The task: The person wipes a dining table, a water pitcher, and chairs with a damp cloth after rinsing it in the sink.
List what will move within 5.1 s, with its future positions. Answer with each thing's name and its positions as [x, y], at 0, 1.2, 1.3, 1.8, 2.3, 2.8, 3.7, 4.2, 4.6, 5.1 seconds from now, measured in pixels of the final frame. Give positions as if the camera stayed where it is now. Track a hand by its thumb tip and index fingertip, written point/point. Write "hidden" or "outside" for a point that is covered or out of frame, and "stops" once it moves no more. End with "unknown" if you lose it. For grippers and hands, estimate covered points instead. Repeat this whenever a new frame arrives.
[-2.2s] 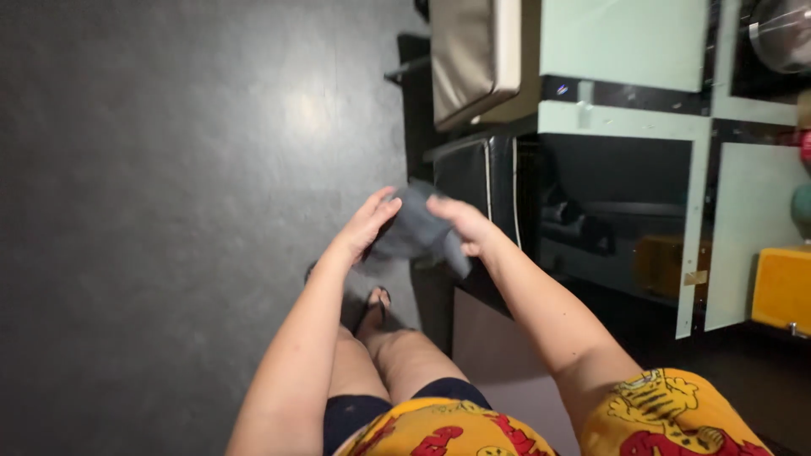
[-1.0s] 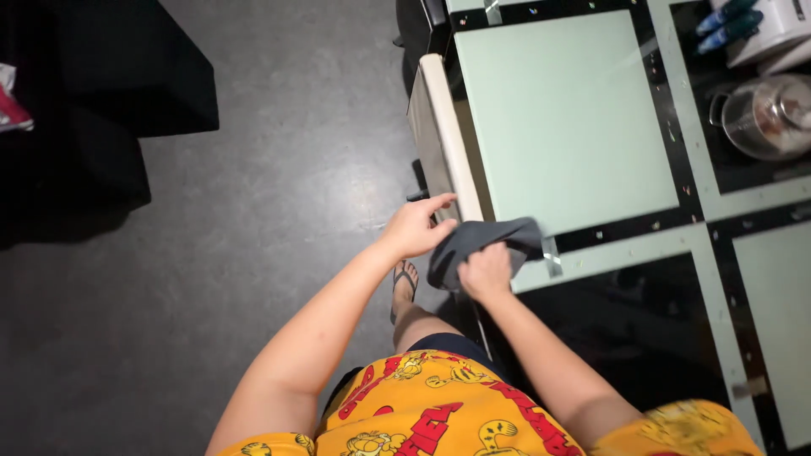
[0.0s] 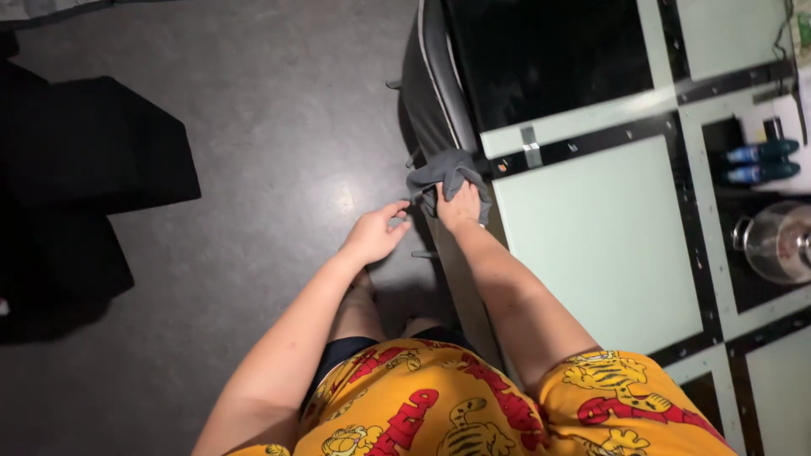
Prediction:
gray cleaning cloth: [446, 175] outside [434, 26] [438, 54] [424, 83] [438, 96] [420, 158] [399, 53] [428, 186] [400, 40]
left hand: [406, 226]/[406, 202] outside outside outside outside outside/[441, 14] outside/[445, 29] outside/[443, 23] outside/[445, 28] outside/[446, 20]
right hand: [440, 185]/[444, 178] [414, 29]/[421, 23] [413, 43]/[417, 36] [413, 23]/[416, 35] [416, 40]/[429, 58] [424, 107]/[421, 128] [422, 105]/[439, 97] [410, 56]/[426, 51] [432, 162]/[440, 160] [409, 51]/[435, 36]

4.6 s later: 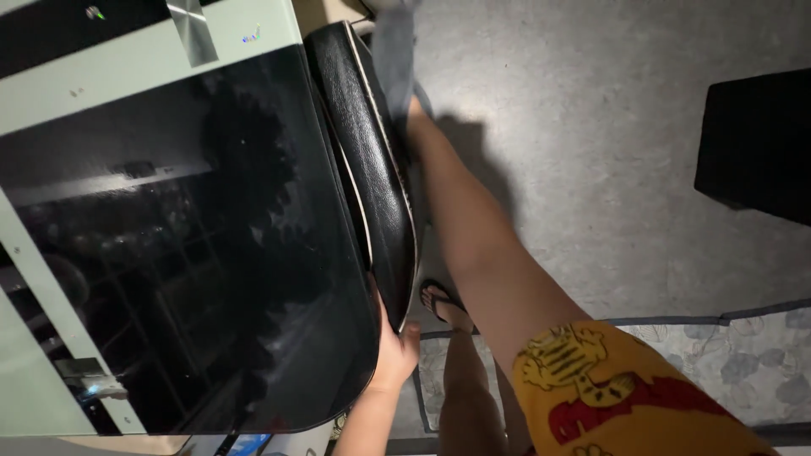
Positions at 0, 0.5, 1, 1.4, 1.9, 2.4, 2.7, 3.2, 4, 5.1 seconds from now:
gray cleaning cloth: [394, 57] [432, 268] [429, 224] [360, 396] [434, 285] [398, 320] [379, 339] [389, 341] [410, 344] outside
left hand: [413, 322]/[369, 278] [411, 326]/[366, 288] [411, 334]/[368, 300] [352, 455]/[350, 424] [270, 424]/[258, 395] [256, 396]/[265, 372] [259, 399]/[269, 374] [258, 398]/[271, 368] [259, 402]/[270, 369] outside
right hand: [386, 99]/[373, 105] [421, 252]/[380, 271] [411, 218]/[386, 219] [397, 343]/[372, 326] [427, 283]/[404, 269] [270, 347]/[242, 339] [370, 317]/[346, 297] [314, 358]/[292, 343] [393, 341]/[365, 319] outside/[200, 430]

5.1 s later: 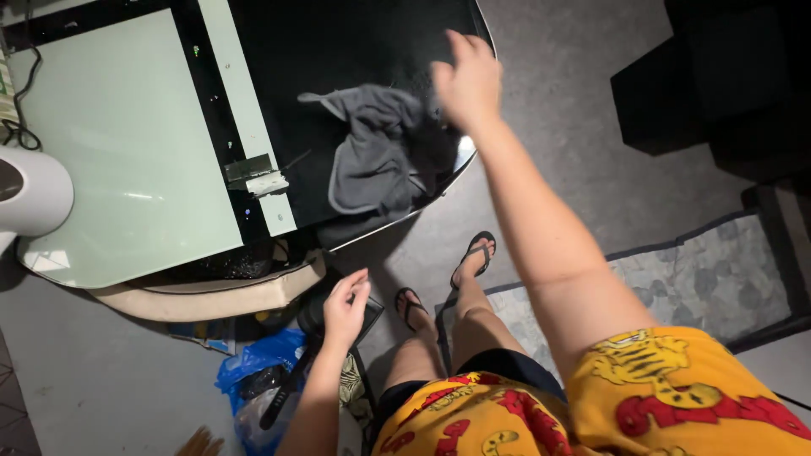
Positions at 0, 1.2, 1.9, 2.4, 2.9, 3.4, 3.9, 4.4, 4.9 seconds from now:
gray cleaning cloth: [378, 148] [446, 18] [346, 18] outside [275, 73] [241, 169] [453, 121] [601, 172] outside
left hand: [368, 283]/[365, 269] [416, 119]/[383, 83] [417, 124]/[383, 83] [418, 123]/[382, 88] [259, 145]/[227, 132] [200, 193]/[190, 181] [352, 138]/[350, 119] [602, 117]/[603, 125] outside
right hand: [415, 87]/[423, 66] [433, 23]/outside [343, 73]/[320, 38] outside [228, 119]/[236, 71] [242, 228]/[213, 203] [452, 121]/[474, 99] [682, 149]/[670, 121] outside

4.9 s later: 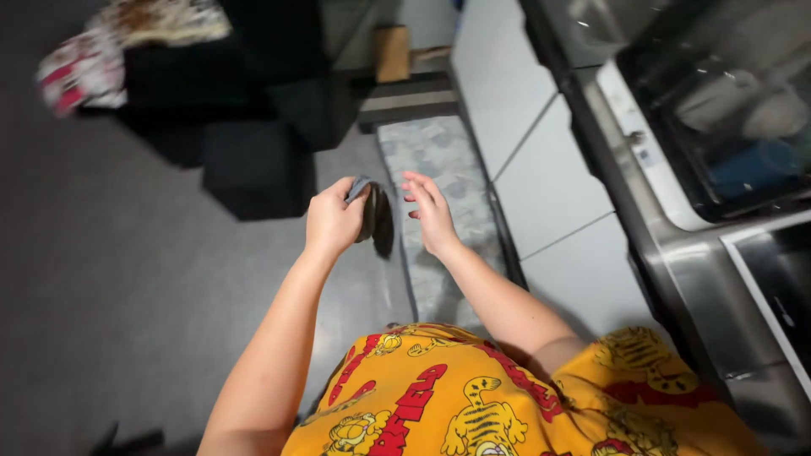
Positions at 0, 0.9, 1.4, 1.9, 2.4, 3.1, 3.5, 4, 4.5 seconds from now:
gray cleaning cloth: [371, 213] [476, 52] [581, 41] outside outside outside outside [596, 37] [637, 51]
left hand: [365, 190]/[363, 184] [474, 44]/[493, 32] outside outside outside outside outside outside outside
right hand: [413, 185]/[404, 178] [484, 67]/[481, 73] [566, 30]/[597, 31] outside outside outside outside [590, 31]/[615, 37] [644, 41]/[655, 53]

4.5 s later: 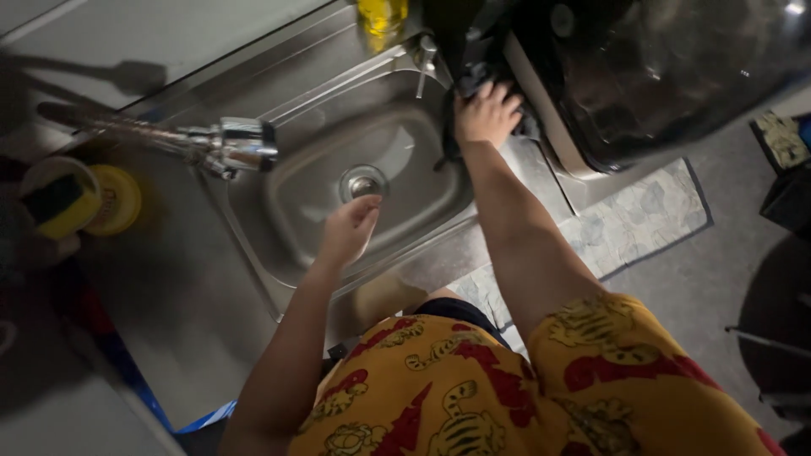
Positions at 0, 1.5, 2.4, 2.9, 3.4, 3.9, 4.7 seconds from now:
gray cleaning cloth: [484, 108] [331, 80] [344, 74] [457, 100] [443, 219] [254, 101] [179, 192]
yellow dish soap bottle with red cap: [383, 15] outside outside outside [382, 27] stops
left hand: [377, 211]/[378, 200] [406, 4]/outside [402, 6]/outside [420, 29]/outside [352, 197]/[337, 167] [205, 288]/[185, 273] [173, 313]/[151, 301]
right hand: [459, 97]/[491, 81] [326, 100]/[333, 69] [368, 100]/[371, 80] [444, 122]/[441, 96] [436, 235]/[441, 227] [257, 127]/[246, 104] [175, 238]/[179, 191]

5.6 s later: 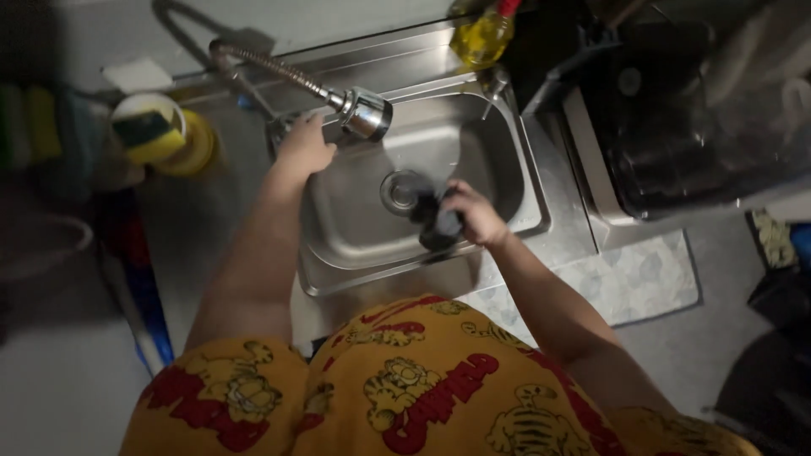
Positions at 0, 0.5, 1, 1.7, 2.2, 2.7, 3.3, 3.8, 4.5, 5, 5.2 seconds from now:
gray cleaning cloth: [438, 218] [389, 177] [382, 165] [398, 187] [400, 174] [372, 163] [378, 160] [385, 173] [389, 165] [395, 177] [410, 153]
left hand: [332, 144]/[317, 117] [359, 155]/[350, 144] [376, 141]/[376, 139] [408, 157]/[404, 143] [363, 117]/[379, 123] [363, 153]/[381, 157] [384, 144]/[394, 147] [382, 147]/[395, 151] [363, 141]/[379, 152] [409, 199]/[403, 151] [399, 177]/[394, 155]
right hand: [444, 206]/[440, 192] [405, 150]/[388, 149] [411, 163]/[413, 123] [398, 145]/[398, 138] [436, 173]/[431, 173] [346, 156]/[358, 154] [357, 151]/[365, 148] [389, 136]/[392, 134] [411, 134]/[419, 143] [384, 150]/[397, 132] [416, 128]/[416, 116]

